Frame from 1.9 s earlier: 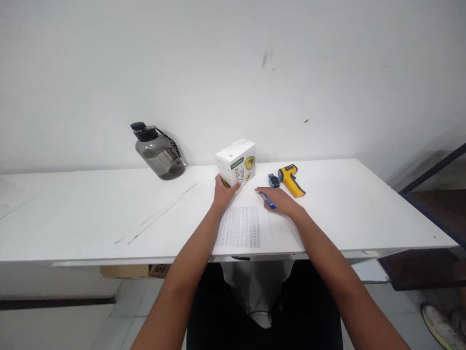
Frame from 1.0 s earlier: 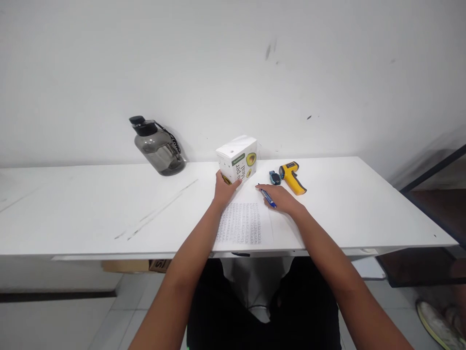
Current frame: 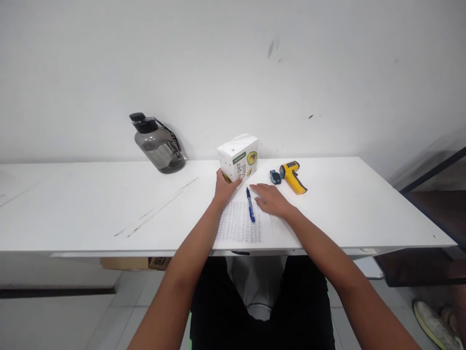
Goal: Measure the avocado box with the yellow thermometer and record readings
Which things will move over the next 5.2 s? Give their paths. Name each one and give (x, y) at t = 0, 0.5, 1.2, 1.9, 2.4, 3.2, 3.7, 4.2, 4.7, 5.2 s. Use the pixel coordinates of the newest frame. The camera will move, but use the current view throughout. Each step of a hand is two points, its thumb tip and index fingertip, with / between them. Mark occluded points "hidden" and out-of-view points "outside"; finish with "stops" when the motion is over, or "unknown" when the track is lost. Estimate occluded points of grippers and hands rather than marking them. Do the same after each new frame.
white avocado box: (238, 157) (238, 158) (238, 158) (232, 158) (241, 162) (239, 161) (228, 160) stops
yellow infrared thermometer: (292, 175) (289, 170) (290, 170) (292, 161) (264, 168) (266, 167) (278, 165) stops
left hand: (242, 178)/(226, 169) (241, 178)/(226, 169) (242, 177)/(226, 168) (232, 168)/(223, 165) (232, 167)/(224, 159) (235, 169)/(222, 157) (228, 167)/(209, 159) unknown
right hand: (256, 198)/(249, 186) (280, 176)/(287, 171) (286, 179)/(294, 167) (287, 165)/(305, 155) (264, 184)/(277, 160) (264, 183)/(274, 160) (270, 177)/(279, 162) (271, 175)/(275, 169) stops

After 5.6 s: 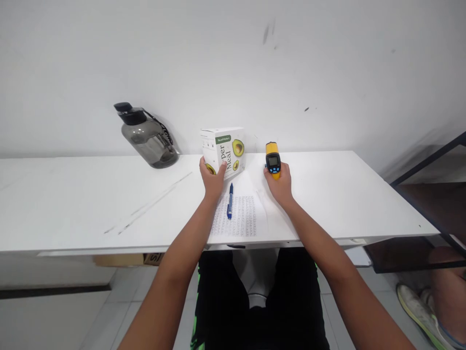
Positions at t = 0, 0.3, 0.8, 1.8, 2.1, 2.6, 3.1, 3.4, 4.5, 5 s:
yellow infrared thermometer: (273, 159) (273, 159) (275, 161) (286, 168) (288, 174) stops
blue pen: (230, 201) (230, 201) (230, 201) (230, 201) (230, 201) (238, 202) (250, 203) (251, 202) (259, 189) (276, 193)
paper sheet with written readings: (239, 216) (239, 216) (239, 216) (239, 216) (239, 216) (239, 216) (239, 216) (239, 216) (233, 215) (226, 225)
left hand: (226, 161)/(206, 153) (226, 161)/(207, 153) (227, 163)/(207, 155) (231, 167)/(211, 157) (232, 168)/(212, 158) (234, 169)/(213, 159) (234, 168)/(213, 158) (235, 169)/(214, 159) (256, 219)/(263, 204) (272, 225)/(262, 209)
right hand: (266, 169)/(270, 164) (265, 170)/(269, 165) (268, 170)/(276, 162) (284, 176)/(288, 167) (254, 185)/(243, 178) (243, 198)/(235, 191) (241, 194)/(243, 186) (247, 194)/(244, 190) (259, 185)/(249, 181) (262, 188)/(264, 187)

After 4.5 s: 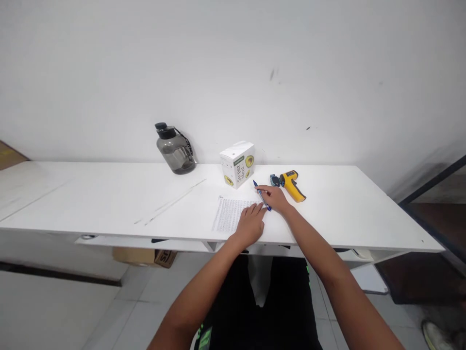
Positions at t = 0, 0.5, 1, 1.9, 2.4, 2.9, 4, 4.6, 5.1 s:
blue pen: (262, 195) (276, 199) (272, 203) (272, 202) (271, 201) (272, 201) (255, 198) (249, 199) (249, 199)
paper sheet with written readings: (238, 217) (229, 226) (238, 217) stops
left hand: (259, 223)/(266, 210) (273, 229)/(264, 214) (273, 230)/(263, 217) (273, 230)/(263, 218) (274, 230)/(263, 218) (274, 230)/(264, 218) (270, 229)/(264, 219) (253, 185)/(252, 184) (241, 177)/(224, 170)
right hand: (263, 193)/(254, 189) (265, 194)/(267, 193) (260, 207)/(261, 209) (259, 207)/(261, 209) (260, 206)/(262, 208) (261, 205)/(263, 208) (261, 195)/(256, 189) (276, 183)/(272, 179) (283, 188)/(292, 183)

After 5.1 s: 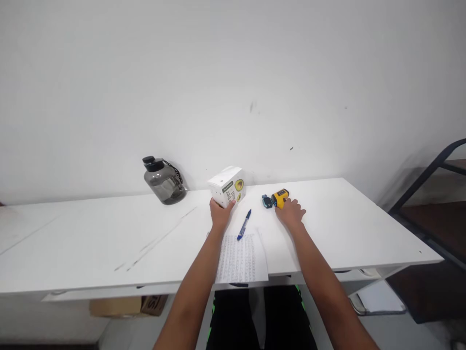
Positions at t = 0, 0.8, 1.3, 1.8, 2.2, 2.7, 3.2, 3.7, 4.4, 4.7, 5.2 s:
white avocado box: (227, 187) (237, 193) (239, 193) (240, 193) (241, 193) (232, 191) stops
yellow infrared thermometer: (281, 198) (262, 199) (259, 200) (260, 201) (260, 200) (266, 195) (271, 193) (270, 194) (270, 194) (277, 192) (282, 197)
right hand: (278, 207)/(287, 202) (258, 211)/(261, 208) (259, 216)/(260, 211) (261, 216)/(262, 211) (262, 216)/(263, 212) (262, 207)/(265, 202) (266, 203)/(269, 197) (264, 204)/(267, 197) (265, 203)/(269, 197) (271, 202)/(282, 193) (279, 206)/(285, 198)

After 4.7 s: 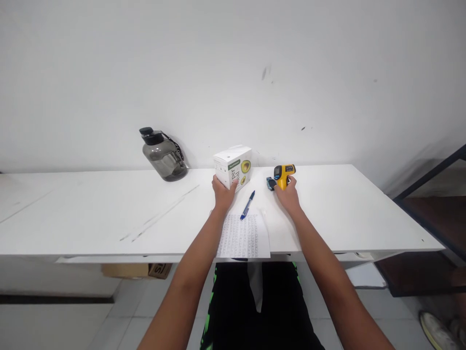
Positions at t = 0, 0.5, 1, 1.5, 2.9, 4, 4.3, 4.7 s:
yellow infrared thermometer: (282, 175) (286, 180) (286, 185) stops
blue pen: (248, 205) (248, 205) (248, 206) (248, 209) (254, 202) (281, 206) (274, 208) (273, 208)
left hand: (236, 181)/(219, 173) (237, 182)/(219, 173) (238, 182)/(221, 174) (239, 183)/(222, 174) (237, 182)/(215, 171) (270, 236)/(269, 225) stops
right hand: (275, 185)/(286, 176) (282, 189)/(288, 182) (254, 209)/(242, 208) (257, 206)/(249, 206) (256, 204)/(255, 197) (267, 197)/(262, 198) (258, 206)/(265, 214) (258, 207)/(264, 215)

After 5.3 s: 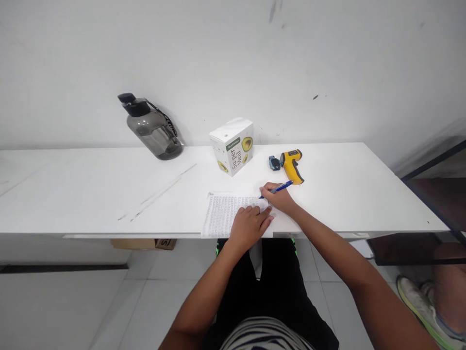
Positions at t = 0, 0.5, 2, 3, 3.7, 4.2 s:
yellow infrared thermometer: (291, 164) (291, 164) (291, 164) (291, 159) (295, 156) (282, 151)
blue pen: (277, 190) (278, 189) (277, 193) (255, 179) stops
left hand: (271, 218)/(270, 208) (271, 218)/(270, 207) (270, 217)/(270, 208) (264, 216)/(268, 209) (265, 216)/(268, 207) (242, 166)/(212, 152)
right hand: (260, 188)/(267, 197) (260, 188)/(266, 197) (260, 184)/(261, 185) (279, 165)/(289, 159) (286, 163)/(289, 163) (273, 163)/(276, 159)

